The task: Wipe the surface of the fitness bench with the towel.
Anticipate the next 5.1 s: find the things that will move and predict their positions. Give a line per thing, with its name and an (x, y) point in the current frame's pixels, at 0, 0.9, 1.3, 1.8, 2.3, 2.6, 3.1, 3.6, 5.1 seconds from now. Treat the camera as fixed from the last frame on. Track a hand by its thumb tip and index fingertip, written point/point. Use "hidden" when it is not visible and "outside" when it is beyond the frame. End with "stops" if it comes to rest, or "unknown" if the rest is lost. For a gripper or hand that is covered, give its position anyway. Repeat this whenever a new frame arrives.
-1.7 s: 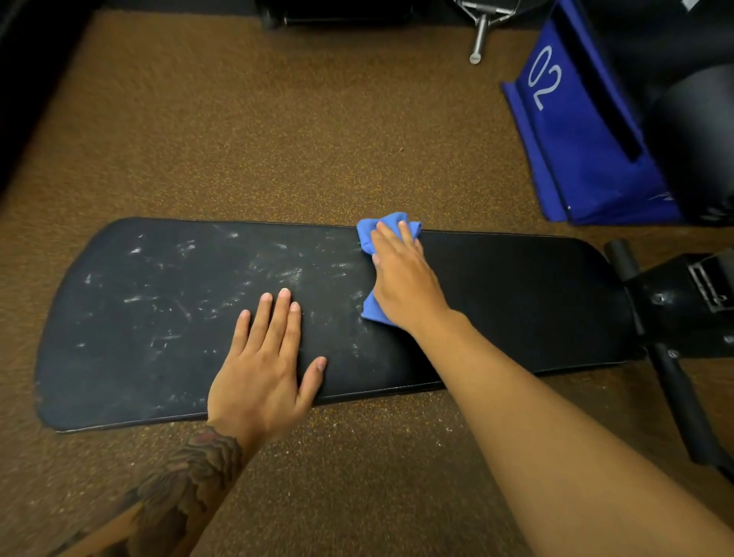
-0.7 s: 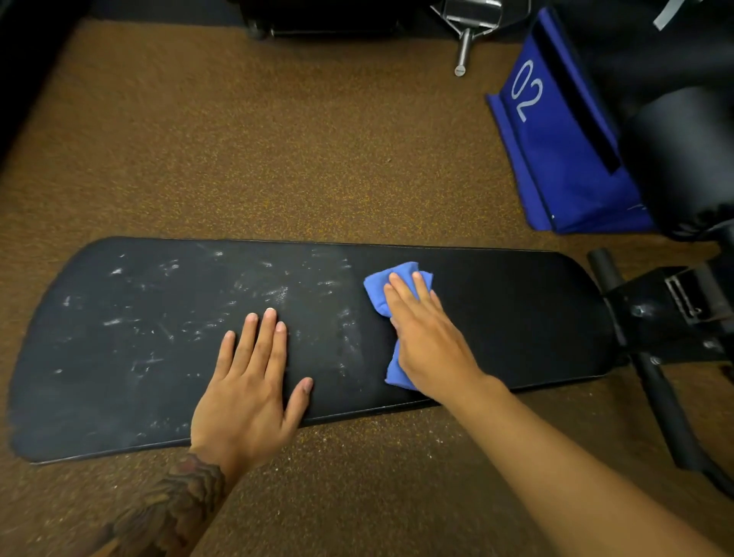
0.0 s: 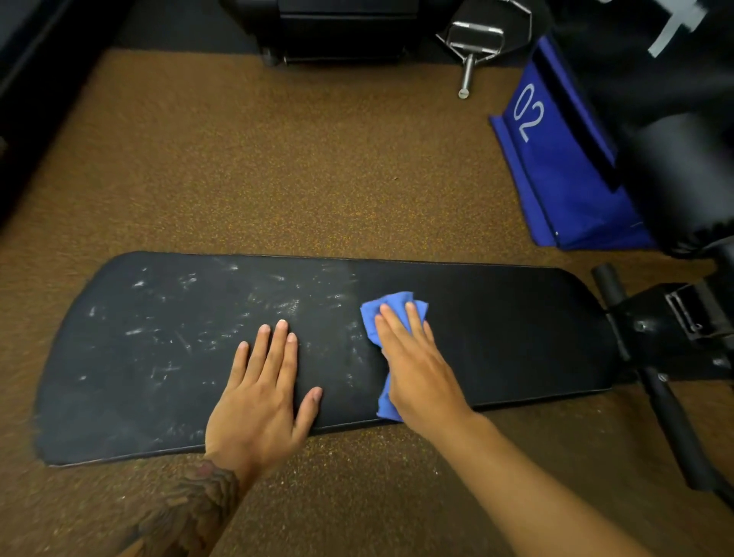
blue towel: (396, 345) (411, 346) (382, 287) (392, 329) (380, 388) (386, 341) (377, 410) (352, 344) (347, 304)
right hand: (406, 356)/(385, 309) (423, 356)/(401, 316) (378, 282)/(374, 245) (398, 334)/(383, 289) (391, 406)/(367, 355) (386, 337)/(379, 296) (382, 446)/(363, 380) (346, 354)/(342, 309) (349, 313)/(333, 275)

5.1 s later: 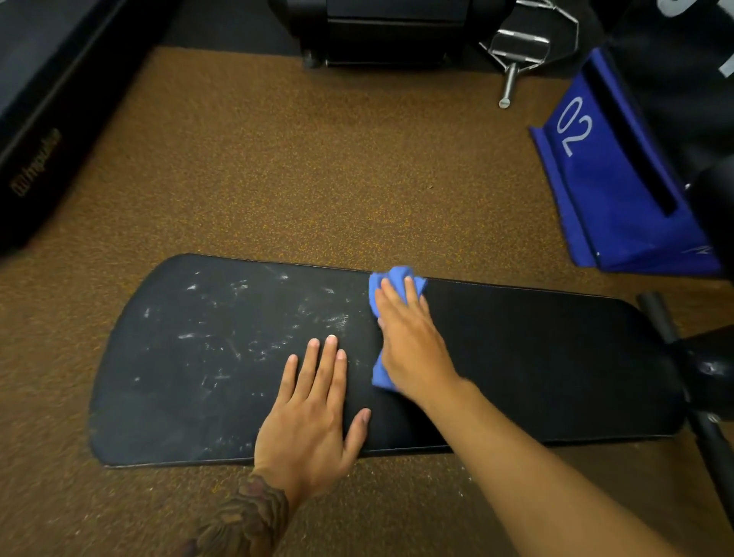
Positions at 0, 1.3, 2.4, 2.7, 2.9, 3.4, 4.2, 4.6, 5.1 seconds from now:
blue towel: (396, 322) (415, 409) (375, 402) (400, 365) (383, 362) (390, 328) (380, 300) (410, 362) (371, 314)
left hand: (361, 410)/(334, 359) (293, 397)/(272, 339) stops
right hand: (398, 331)/(383, 291) (411, 421)/(398, 380) (372, 426)/(360, 370) (391, 364)/(393, 319) (370, 363)/(372, 318) (384, 318)/(388, 282) (372, 292)/(374, 256) (411, 371)/(402, 325) (363, 307)/(359, 276)

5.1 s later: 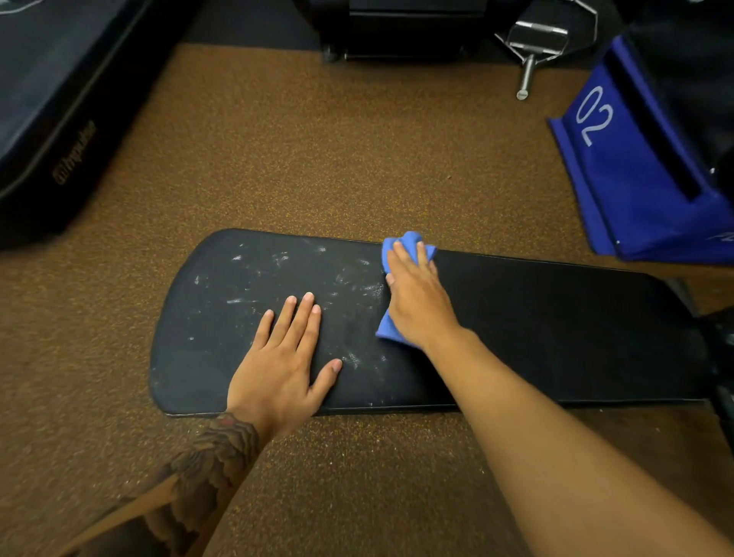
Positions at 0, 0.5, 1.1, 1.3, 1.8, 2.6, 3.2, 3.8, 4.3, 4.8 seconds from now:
blue towel: (405, 284) (411, 270) (426, 337) (412, 283) (403, 363) (392, 371) (368, 376) (372, 343) (381, 275) (401, 319)
right hand: (397, 277)/(393, 249) (405, 256)/(402, 233) (430, 343)/(417, 298) (400, 266)/(405, 236) (404, 388)/(388, 329) (396, 410)/(373, 343) (355, 412)/(352, 345) (367, 348)/(368, 309) (386, 262)/(386, 217) (409, 313)/(395, 263)

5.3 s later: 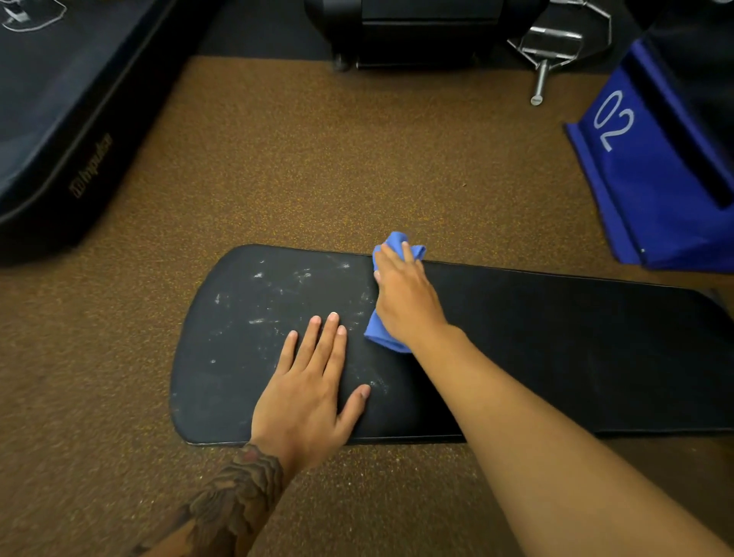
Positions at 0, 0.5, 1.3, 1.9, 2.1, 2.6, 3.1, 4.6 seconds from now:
blue towel: (395, 291) (405, 378) (403, 381) (404, 380) (402, 377) (398, 385) (347, 406) (343, 372)
left hand: (362, 384)/(338, 331) (364, 382)/(341, 325) (271, 376)/(250, 319) (272, 378)/(250, 322) stops
right hand: (387, 279)/(380, 259) (390, 383)/(385, 341) (391, 387)/(387, 338) (399, 384)/(388, 342) (394, 382)/(384, 335) (401, 393)/(391, 343) (349, 431)/(334, 370) (345, 390)/(328, 332)

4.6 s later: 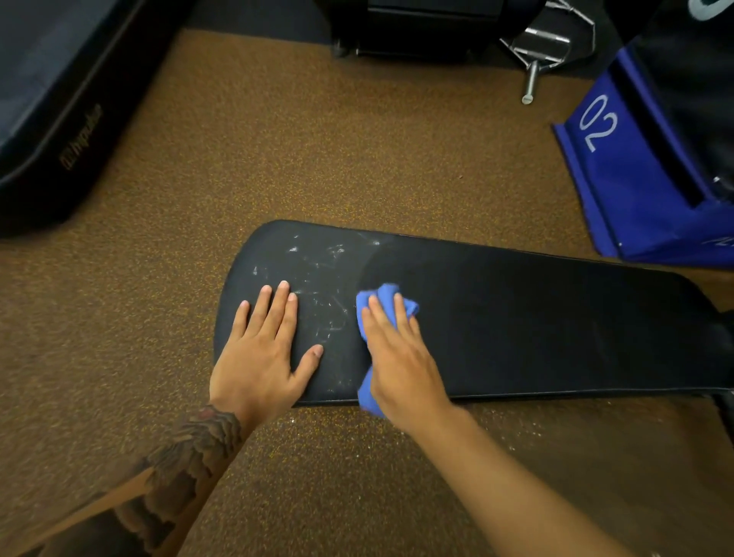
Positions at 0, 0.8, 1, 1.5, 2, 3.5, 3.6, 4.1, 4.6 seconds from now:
blue towel: (384, 339) (401, 320) (403, 327) (404, 302) (382, 288) (414, 285) (433, 272) (368, 298) (358, 278)
right hand: (388, 354)/(369, 303) (399, 333)/(390, 280) (399, 338)/(390, 288) (392, 319)/(402, 264) (386, 310)/(371, 259) (412, 300)/(408, 251) (425, 287)/(431, 245) (370, 312)/(354, 264) (347, 289)/(348, 241)

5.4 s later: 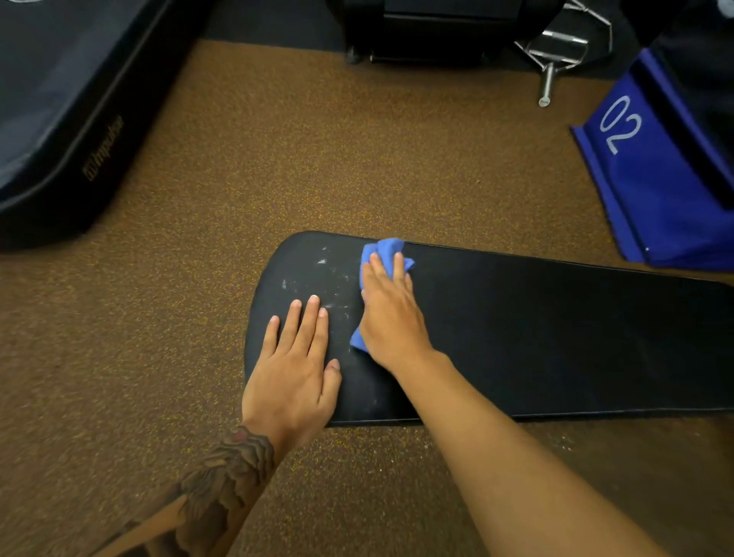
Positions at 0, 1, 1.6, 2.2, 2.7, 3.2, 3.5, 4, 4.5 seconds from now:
blue towel: (382, 291) (406, 325) (381, 301) (382, 277) (409, 379) (393, 404) (398, 304) (377, 355) (379, 352)
left hand: (330, 361)/(319, 313) (331, 362)/(320, 315) (333, 361)/(320, 315) (333, 362)/(320, 314) (332, 361)/(319, 314) (329, 360)/(318, 314) (331, 360)/(320, 313) (334, 358)/(321, 310) (284, 346)/(264, 298)
right hand: (376, 302)/(372, 253) (402, 336)/(397, 284) (378, 318)/(366, 275) (368, 296)/(371, 243) (406, 423)/(397, 339) (390, 490)/(383, 390) (388, 317)/(392, 263) (365, 370)/(357, 329) (372, 365)/(366, 322)

